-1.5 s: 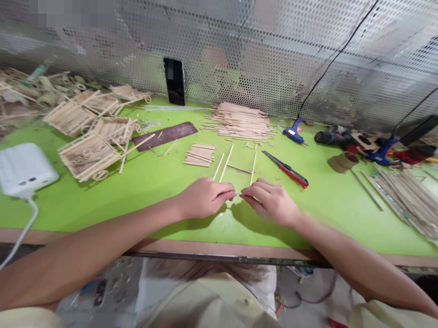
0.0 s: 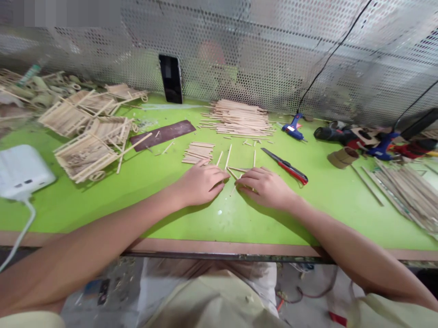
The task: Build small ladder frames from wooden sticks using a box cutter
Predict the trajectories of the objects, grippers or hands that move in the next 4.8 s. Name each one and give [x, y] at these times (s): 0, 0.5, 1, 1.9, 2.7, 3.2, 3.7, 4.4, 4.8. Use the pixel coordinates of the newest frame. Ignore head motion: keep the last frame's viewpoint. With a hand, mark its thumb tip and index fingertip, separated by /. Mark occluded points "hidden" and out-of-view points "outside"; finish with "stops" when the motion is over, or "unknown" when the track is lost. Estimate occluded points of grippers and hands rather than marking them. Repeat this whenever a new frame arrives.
long wooden stick: [219, 160] [219, 160] [219, 160] [219, 160] [219, 160] [219, 160] [219, 160] [219, 160] [216, 172]
short wooden stick: [232, 174] [241, 185] [234, 186] [231, 195] [230, 201] [228, 200] [192, 146] [201, 150] hidden
short wooden stick: hidden [236, 186] [240, 195] hidden [234, 212] [234, 200] [193, 149] [202, 153] hidden
left hand: [225, 183]/[229, 180] [223, 186]/[229, 184] [224, 187]/[229, 186] [230, 199]/[230, 190] [232, 199]/[228, 198] [232, 201]/[223, 202] [192, 148]/[189, 150] [198, 154]/[200, 152] [204, 170]/[214, 173]
right hand: [239, 188]/[236, 187] [256, 182]/[251, 186] [242, 195]/[237, 197] [239, 196]/[228, 194] [237, 207]/[238, 209] [234, 201]/[235, 200] [245, 184]/[240, 175] [243, 186]/[238, 179] [243, 187]/[237, 181]

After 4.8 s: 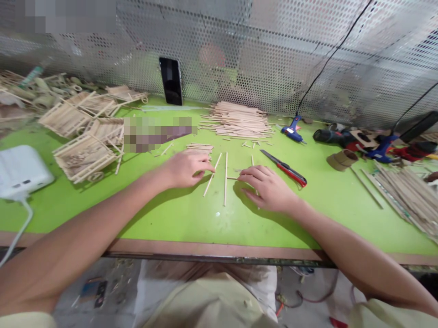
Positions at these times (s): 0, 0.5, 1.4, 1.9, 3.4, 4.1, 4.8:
H-shaped wooden stick frame: [239, 179] [239, 179] [251, 180] [251, 179] [244, 181] [241, 179] [238, 179]
long wooden stick: [213, 174] [217, 179] [220, 181] [213, 185] [223, 200] [225, 207] [227, 211]
left hand: [203, 172]/[213, 174] [212, 190]/[215, 192] [213, 191]/[210, 193] [212, 187]/[201, 194] [221, 189]/[233, 189] [219, 187]/[231, 184] [224, 189]/[229, 174]
right hand: [241, 189]/[235, 183] [240, 190]/[235, 186] [240, 190]/[235, 185] [248, 179]/[250, 178] [246, 180]/[246, 184] [243, 178]/[243, 181] [237, 191]/[232, 188]

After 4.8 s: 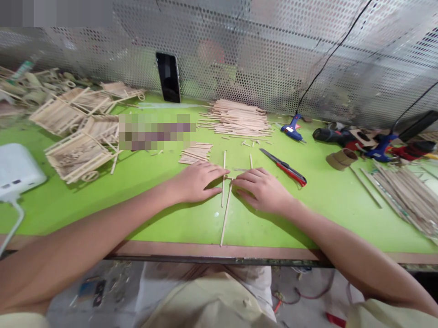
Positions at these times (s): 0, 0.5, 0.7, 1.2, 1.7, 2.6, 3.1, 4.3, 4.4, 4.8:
left hand: [223, 189]/[228, 173] [225, 191]/[230, 175] [224, 191]/[230, 176] [225, 191]/[230, 176] [225, 191]/[230, 176] [226, 207]/[232, 178] [227, 208]/[230, 180] [226, 206]/[226, 190] [226, 204]/[226, 190] [226, 202]/[226, 189]
right hand: [237, 191]/[231, 188] [234, 195]/[226, 190] [233, 196]/[226, 189] [231, 195]/[222, 188] [231, 195]/[224, 190] [234, 198]/[224, 193] [232, 198]/[225, 193] [275, 166]/[282, 170] [276, 166]/[282, 170] [278, 163]/[282, 163]

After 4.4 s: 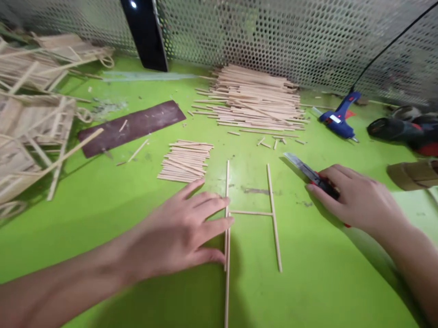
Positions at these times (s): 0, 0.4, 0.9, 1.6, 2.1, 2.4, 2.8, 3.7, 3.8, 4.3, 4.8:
red and black box cutter: [318, 182] [326, 176] [297, 254] [257, 271] stops
H-shaped wooden stick frame: [251, 213] [251, 213] [251, 213] [251, 213] [251, 213] [251, 213] [251, 213] [251, 213] [251, 213] [253, 207] [249, 190]
long wooden stick: [227, 272] [229, 263] [230, 275] [229, 278] [229, 278] [229, 278] [229, 278] [229, 276] [230, 276] [230, 275] [231, 282]
left hand: [230, 258]/[231, 224] [231, 256]/[231, 225] [231, 255]/[234, 220] [231, 252]/[235, 223] [233, 252]/[233, 227] [234, 252]/[233, 227] [235, 252]/[233, 226] [235, 250]/[232, 225] [235, 250]/[231, 225] [235, 241]/[240, 206] [232, 265]/[221, 262]
right hand: [310, 183]/[316, 186] [317, 182]/[320, 177] [310, 254]/[303, 239] [276, 274]/[264, 273] [279, 280]/[259, 277] [279, 282]/[260, 277] [279, 282]/[261, 276] [279, 293]/[260, 279] [280, 292]/[261, 277] [283, 284]/[262, 277] [276, 278]/[266, 280]

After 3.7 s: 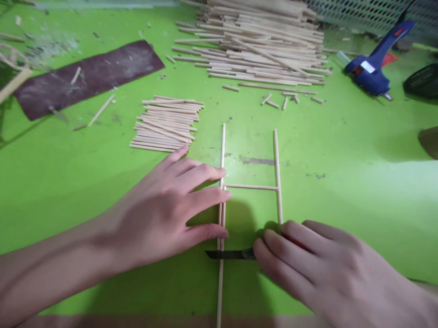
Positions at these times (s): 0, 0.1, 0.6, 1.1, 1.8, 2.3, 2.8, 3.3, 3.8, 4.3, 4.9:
red and black box cutter: [253, 253] [253, 253] [253, 253] [251, 248] [246, 244] [239, 245] [241, 243] [243, 243] [243, 242] [236, 240] [239, 237]
H-shaped wooden stick frame: [250, 187] [250, 187] [251, 179] [245, 164] stops
long wooden stick: [221, 257] [221, 257] [222, 255] [222, 263] [220, 257] [214, 258] [218, 247] [217, 246] [214, 254] [207, 258] [215, 240]
left hand: [228, 228]/[225, 201] [228, 229]/[225, 201] [228, 218]/[236, 179] [224, 246]/[212, 241] [209, 238]/[198, 256] [211, 260]/[196, 240] [231, 281]/[238, 199] [229, 280]/[234, 196] [215, 244]/[207, 246] [203, 245]/[199, 245] [227, 265]/[239, 199]
right hand: [280, 276]/[257, 257] [282, 275]/[258, 255] [284, 264]/[259, 255] [275, 256]/[264, 257] [267, 253]/[259, 257] [258, 253]/[252, 251] [261, 251]/[254, 251] [263, 253]/[253, 250] [264, 254]/[255, 254] [255, 248]/[248, 250] [253, 245]/[253, 245]

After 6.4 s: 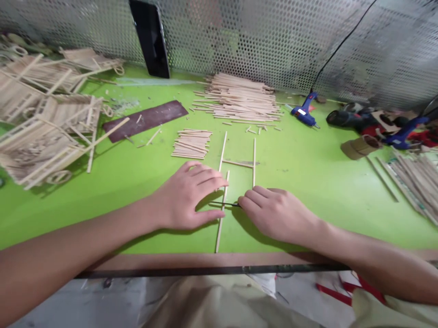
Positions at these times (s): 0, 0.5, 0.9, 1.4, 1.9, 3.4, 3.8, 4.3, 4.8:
red and black box cutter: [237, 205] [237, 206] [236, 207] [234, 206] [259, 173] [301, 165] stops
long wooden stick: [222, 210] [223, 210] [222, 210] [221, 210] [235, 181] [239, 179] [244, 178] [244, 186] [244, 184]
left hand: [226, 214]/[227, 189] [230, 227]/[232, 187] [227, 227]/[231, 186] [219, 198]/[213, 203] [212, 161]/[202, 178] [237, 181]/[230, 181] [243, 183]/[232, 182] [242, 193]/[233, 190] [240, 190]/[231, 189]
right hand: [247, 205]/[248, 212] [249, 205]/[248, 212] [249, 206]/[248, 213] [245, 205]/[244, 212] [257, 177]/[256, 179] [252, 183]/[244, 175] [252, 181]/[247, 182] [254, 188]/[247, 189] [251, 187]/[246, 187]

